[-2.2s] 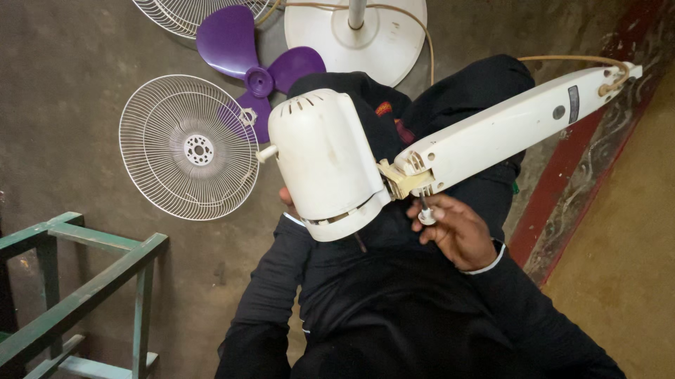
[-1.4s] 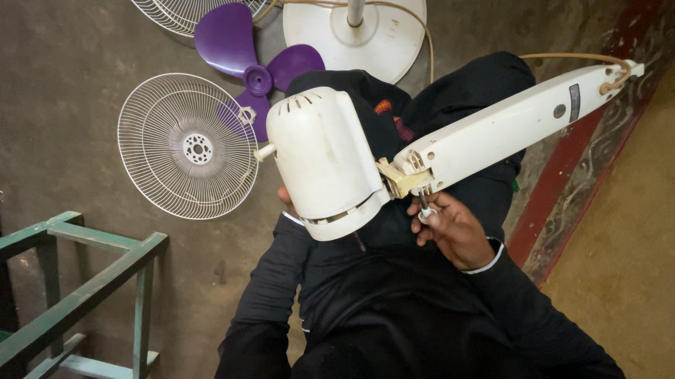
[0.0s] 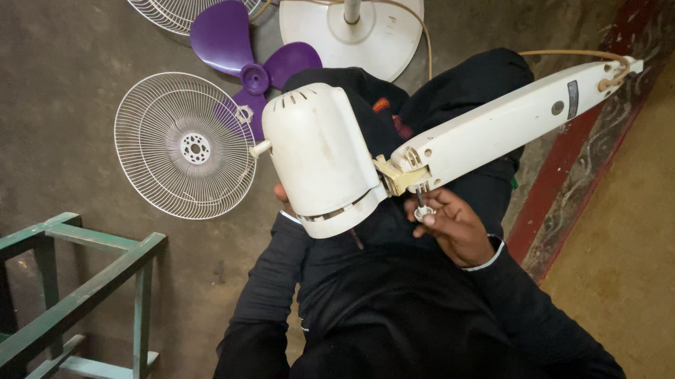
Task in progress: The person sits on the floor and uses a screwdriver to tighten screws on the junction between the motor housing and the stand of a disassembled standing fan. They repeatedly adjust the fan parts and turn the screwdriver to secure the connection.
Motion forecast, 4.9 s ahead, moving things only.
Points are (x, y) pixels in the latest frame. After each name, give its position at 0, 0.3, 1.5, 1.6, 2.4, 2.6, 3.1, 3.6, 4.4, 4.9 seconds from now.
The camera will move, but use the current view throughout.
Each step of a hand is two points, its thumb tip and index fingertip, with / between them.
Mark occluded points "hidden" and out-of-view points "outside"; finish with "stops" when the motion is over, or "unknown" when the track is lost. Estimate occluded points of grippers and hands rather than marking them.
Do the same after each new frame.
white fan stand column: (509, 120) (509, 120) (515, 125) (515, 126) (514, 126) (515, 126) (517, 129) (520, 127) (522, 137) (523, 140)
bolt with white knob: (423, 210) (425, 210) (440, 210) (440, 210) (444, 205) (449, 208) (454, 212) stops
right hand: (427, 221)/(417, 201) (414, 229)/(423, 197) (482, 172)/(472, 122) (484, 170)/(474, 119) (489, 165)/(483, 108) (492, 164)/(487, 110) (500, 165)/(493, 111) (501, 163)/(496, 109) (487, 169)/(517, 130) (489, 175)/(516, 132)

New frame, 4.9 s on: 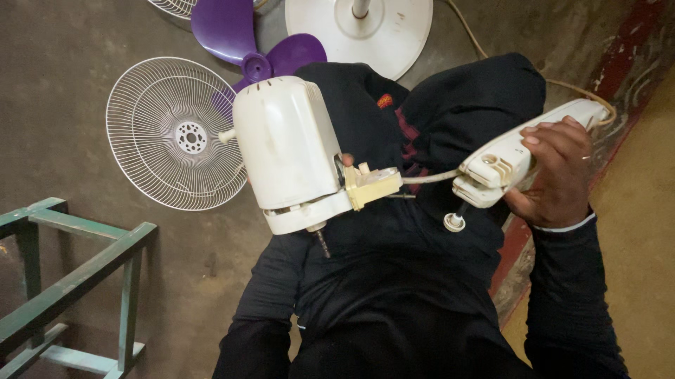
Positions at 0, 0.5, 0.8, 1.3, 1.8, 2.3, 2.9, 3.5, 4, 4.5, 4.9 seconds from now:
white fan motor housing: hidden hidden hidden hidden hidden hidden (327, 143) (329, 151) (336, 158) (337, 161) (341, 163)
white fan stand column: (529, 148) (527, 147) (526, 147) (520, 146) (517, 146) (521, 148) (521, 144) (519, 144) (513, 141) stops
right hand: (495, 183)/(526, 141) (496, 176)/(508, 135) (497, 177)/(504, 129) (498, 179)/(500, 125) (493, 180)/(492, 125) (485, 178)/(496, 124) (496, 181)/(495, 128) (499, 176)/(504, 130) (486, 172)/(509, 125) (491, 173)/(504, 129) (500, 174)/(499, 129)

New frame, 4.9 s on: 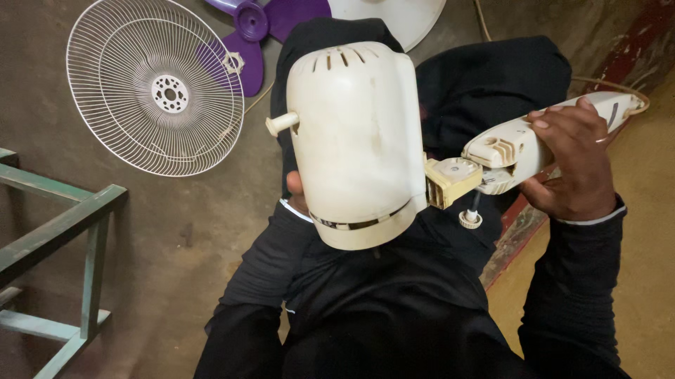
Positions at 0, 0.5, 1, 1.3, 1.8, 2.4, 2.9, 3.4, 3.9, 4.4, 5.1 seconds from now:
white fan motor housing: (355, 144) (364, 142) (376, 142) (381, 136) (377, 128) (372, 120) (381, 137) (374, 114) (376, 108) stops
white fan stand column: (547, 139) (550, 137) (553, 137) (551, 139) (557, 148) (555, 159) (540, 149) (538, 150) (541, 162) stops
bolt with white knob: (471, 215) (469, 217) (465, 216) (466, 218) (464, 224) (466, 232) (470, 232) (471, 225) (470, 224) (471, 221) (466, 221)
left hand: (290, 176)/(347, 133) (300, 174)/(360, 134) (312, 174)/(374, 149) (317, 165)/(377, 145) (312, 156)/(372, 124) (304, 142)/(362, 115) (311, 162)/(374, 104) (304, 130)/(373, 115) (306, 122)/(386, 120) (314, 123)/(391, 122) (309, 126)/(389, 119)
right hand: (520, 173)/(535, 126) (520, 174)/(526, 128) (516, 178)/(520, 131) (513, 180)/(517, 130) (512, 185)/(515, 130) (514, 193)/(524, 135) (511, 181)/(526, 138) (499, 192)/(515, 124) (495, 206)/(514, 127) stops

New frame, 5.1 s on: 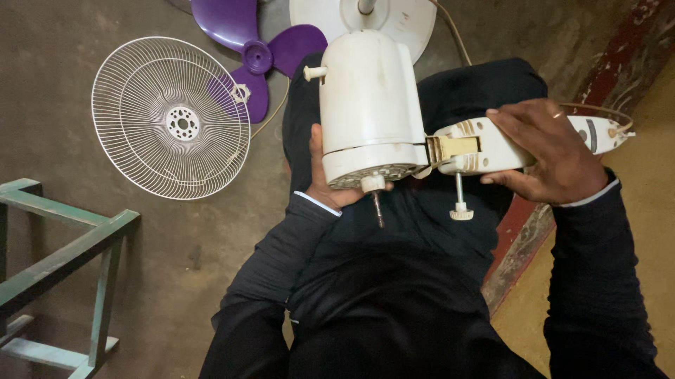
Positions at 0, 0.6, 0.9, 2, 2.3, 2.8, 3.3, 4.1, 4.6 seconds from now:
white fan motor housing: (371, 109) (366, 108) (367, 111) (372, 125) (373, 127) (373, 125) (377, 124) (372, 138) (372, 152)
white fan stand column: (528, 142) (530, 142) (534, 153) (539, 162) (551, 163) (555, 164) (555, 166) (551, 168) (550, 171)
bolt with white knob: (460, 205) (462, 207) (453, 216) (451, 224) (445, 214) (440, 207) (442, 207) (438, 208) (438, 203)
left hand: (308, 126)/(381, 118) (302, 129)/(375, 117) (302, 132)/(376, 114) (314, 143)/(369, 118) (318, 154)/(372, 131) (321, 152)/(373, 137) (324, 146)/(375, 131) (322, 165)/(378, 139) (324, 162)/(377, 141)
right hand: (486, 187)/(491, 114) (487, 185)/(499, 114) (492, 191)/(505, 129) (492, 186)/(507, 144) (489, 186)/(502, 141) (492, 192)/(496, 142) (490, 189)/(493, 140) (483, 191)/(491, 149) (480, 185)/(494, 160)

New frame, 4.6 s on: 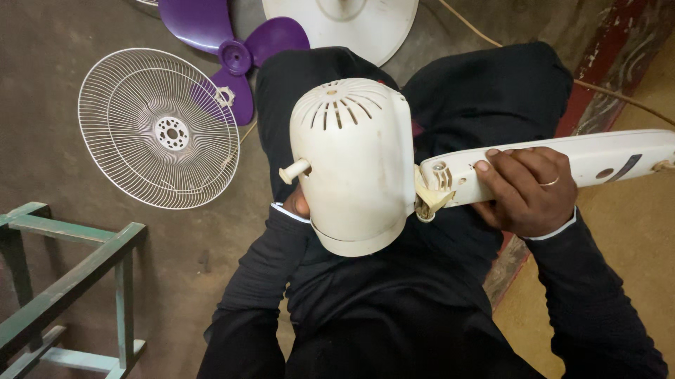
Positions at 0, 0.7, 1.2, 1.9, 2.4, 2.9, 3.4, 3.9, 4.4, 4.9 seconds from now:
white fan motor housing: (351, 165) (351, 169) (349, 142) (351, 135) stops
bolt with white knob: (425, 212) (424, 211) (426, 216) (436, 225) (436, 220) (433, 216) stops
left hand: (300, 184)/(357, 150) (298, 184)/(355, 154) (295, 174)/(350, 142) (292, 160)/(358, 140) stops
right hand: (469, 188)/(480, 165) (467, 188)/(479, 166) (475, 192)/(476, 149) (479, 205)/(500, 197) (421, 230)/(447, 218) (420, 237)/(435, 205) (417, 234)/(437, 206) (425, 231)/(440, 203) (428, 223)/(447, 199) (434, 222)/(440, 200)

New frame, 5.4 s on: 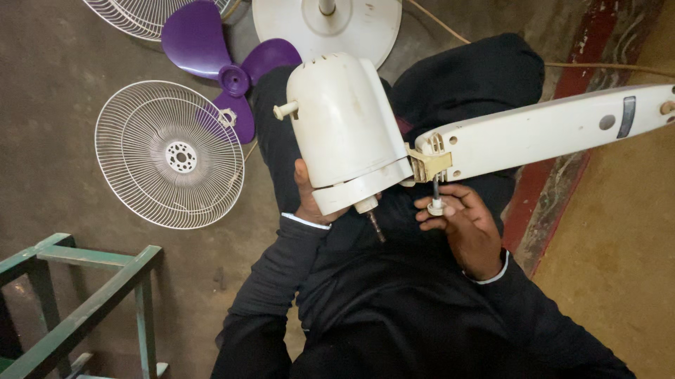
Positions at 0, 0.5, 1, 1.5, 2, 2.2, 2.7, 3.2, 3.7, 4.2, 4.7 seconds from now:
right hand: (447, 208)/(440, 192) (446, 209)/(441, 191) (436, 218)/(443, 192) (431, 218)/(440, 190) (433, 219)/(436, 194) (442, 203)/(435, 191) (446, 205)/(431, 196) (438, 212)/(437, 191) (452, 201)/(441, 189) (452, 207)/(445, 189) (434, 211)/(445, 185)

